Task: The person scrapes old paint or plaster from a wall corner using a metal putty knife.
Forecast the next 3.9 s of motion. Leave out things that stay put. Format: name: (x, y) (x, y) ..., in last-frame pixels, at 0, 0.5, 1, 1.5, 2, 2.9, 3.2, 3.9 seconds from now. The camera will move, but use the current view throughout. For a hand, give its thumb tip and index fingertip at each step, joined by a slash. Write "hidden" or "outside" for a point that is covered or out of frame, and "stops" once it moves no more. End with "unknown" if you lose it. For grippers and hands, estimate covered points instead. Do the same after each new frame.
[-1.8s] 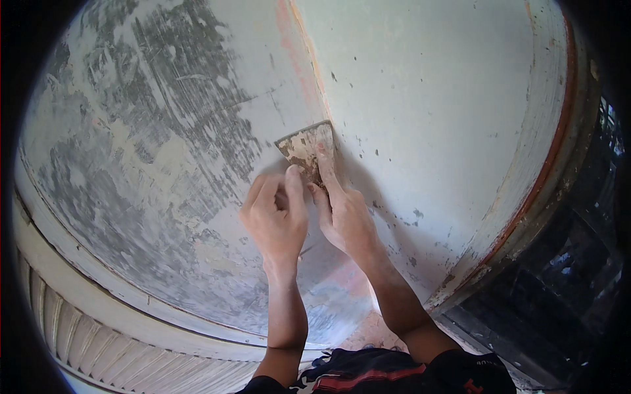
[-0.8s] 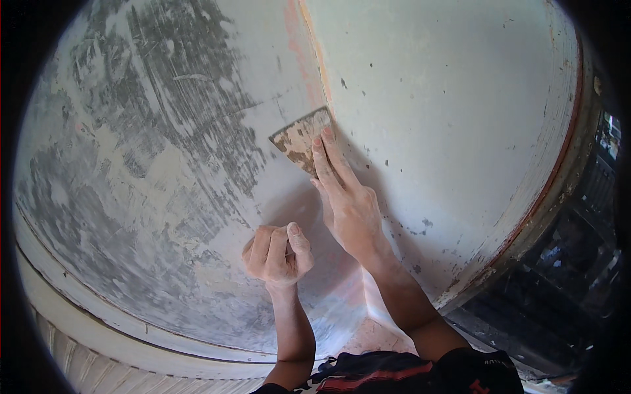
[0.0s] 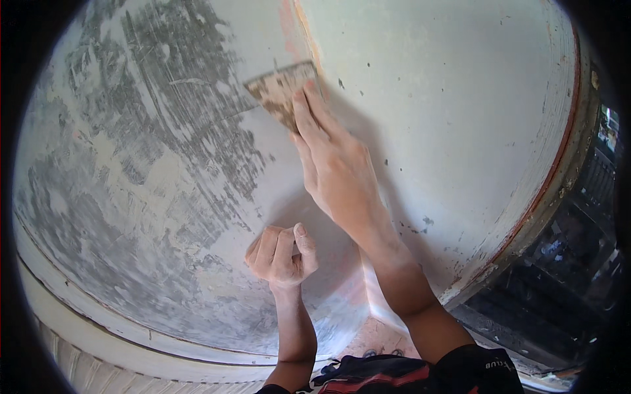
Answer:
metal putty knife with wooden handle: (293, 106) (283, 104) (294, 105) (292, 115) (290, 99) (287, 102) (281, 96) (279, 103)
left hand: (294, 220)/(297, 240) (289, 220)/(293, 240) (294, 216)/(297, 238) (293, 217)/(293, 240) (291, 215)/(294, 238) (291, 218)/(293, 241) (289, 218)/(294, 239) (267, 145)/(276, 103)
right hand: (298, 136)/(299, 95) (292, 133)/(295, 97) (300, 134)/(302, 94) (301, 143)/(304, 104) (298, 127)/(298, 81) (282, 131)/(291, 84) (278, 124)/(287, 78) (297, 138)/(293, 90)

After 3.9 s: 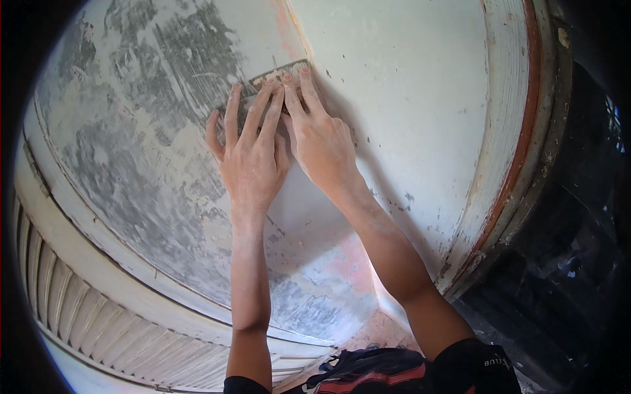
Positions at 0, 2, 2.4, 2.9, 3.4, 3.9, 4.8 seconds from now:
metal putty knife with wooden handle: (282, 92) (278, 97) (277, 91) (272, 82) (269, 87) (272, 91) (269, 79)
left hand: (271, 125)/(278, 91) (272, 112)/(281, 85) (266, 105)/(274, 81) (256, 98)/(263, 79) (255, 107)/(261, 85) (256, 109)/(262, 93) (275, 100)/(268, 70)
right hand: (299, 120)/(294, 80) (287, 117)/(292, 83) (283, 113)/(288, 79) (276, 105)/(282, 70) (273, 110)/(278, 74) (277, 118)/(283, 82) (278, 101)/(278, 60)

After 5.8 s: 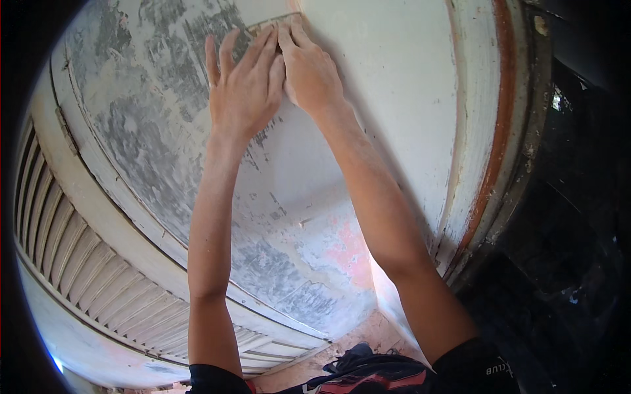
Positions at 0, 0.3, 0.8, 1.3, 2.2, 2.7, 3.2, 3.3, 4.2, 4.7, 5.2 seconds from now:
metal putty knife with wooden handle: (277, 41) (286, 69) (282, 57) (286, 54) (286, 55) (280, 39) (318, 169) (317, 172) (290, 58) stops
left hand: (276, 60)/(275, 34) (287, 98)/(285, 66) (286, 83)/(283, 53) (293, 79)/(285, 51) (289, 81)/(288, 52) (280, 65)/(281, 36) (305, 157)/(300, 159) (300, 151)/(297, 163) (279, 51)/(271, 66) (282, 50)/(276, 67) (279, 52)/(276, 69)
right hand: (287, 60)/(289, 28) (302, 94)/(297, 59) (297, 76)/(295, 42) (301, 74)/(297, 39) (300, 74)/(299, 42) (296, 58)/(292, 25) (328, 156)/(310, 159) (327, 160)/(311, 162) (293, 78)/(306, 47) stops

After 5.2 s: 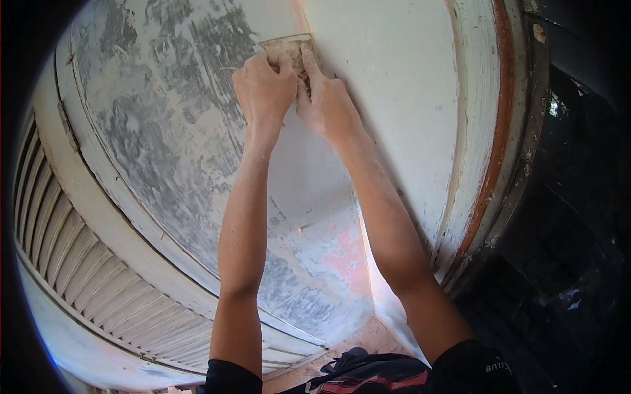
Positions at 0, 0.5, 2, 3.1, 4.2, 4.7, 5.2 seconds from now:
metal putty knife with wooden handle: (296, 63) (293, 61) (293, 53) (297, 52) (291, 39) (291, 39) (284, 29)
left hand: (282, 55)/(279, 73) (277, 59)/(271, 74) (281, 49)/(274, 67) (284, 48)/(279, 66) (279, 38)/(272, 53) (277, 36)/(272, 53) (273, 30)/(266, 46)
right hand: (298, 85)/(312, 49) (291, 85)/(320, 50) (291, 71)/(316, 43) (297, 76)/(320, 44) (290, 59)/(316, 31) (288, 59)/(316, 28) (281, 57)/(308, 24)

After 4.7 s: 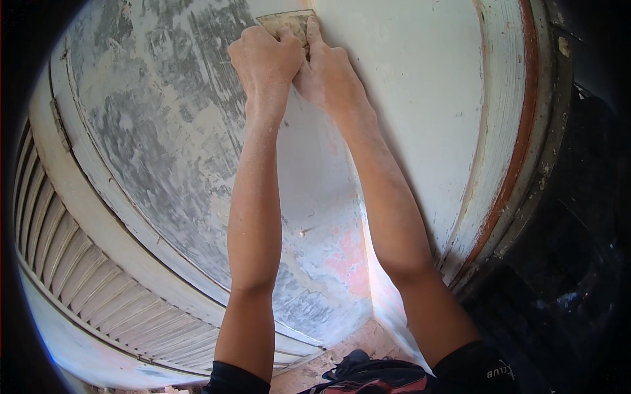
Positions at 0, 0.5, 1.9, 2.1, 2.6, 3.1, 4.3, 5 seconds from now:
metal putty knife with wooden handle: (297, 34) (290, 24) (292, 20) (292, 29) (294, 22) (294, 27) (293, 23) (291, 28)
left hand: (281, 31)/(276, 49) (277, 24)/(269, 42) (279, 20)/(273, 35) (279, 30)/(273, 44) (278, 22)/(274, 38) (283, 30)/(277, 45) (278, 24)/(273, 40) (277, 28)/(272, 44)

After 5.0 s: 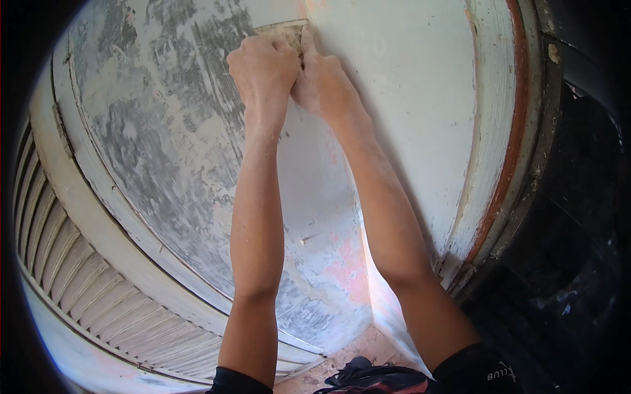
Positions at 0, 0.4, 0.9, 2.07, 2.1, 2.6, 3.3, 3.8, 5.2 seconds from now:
metal putty knife with wooden handle: (291, 38) (290, 33) (288, 31) (314, 197) (314, 214) (375, 293) (374, 305) (397, 294) (373, 67)
left hand: (278, 39)/(272, 54) (277, 36)/(273, 53) (274, 33)/(270, 48) (300, 177)/(292, 196) (312, 207)/(304, 228) (360, 274)/(365, 285) (357, 274)/(358, 284) (380, 259)/(378, 272) (347, 68)/(363, 76)
right hand: (290, 74)/(321, 33) (290, 60)/(315, 26) (290, 55)/(315, 25) (317, 217)/(321, 162) (328, 242)/(331, 190) (370, 300)/(358, 309) (370, 305)/(359, 313) (396, 282)/(391, 279) (373, 42)/(353, 27)

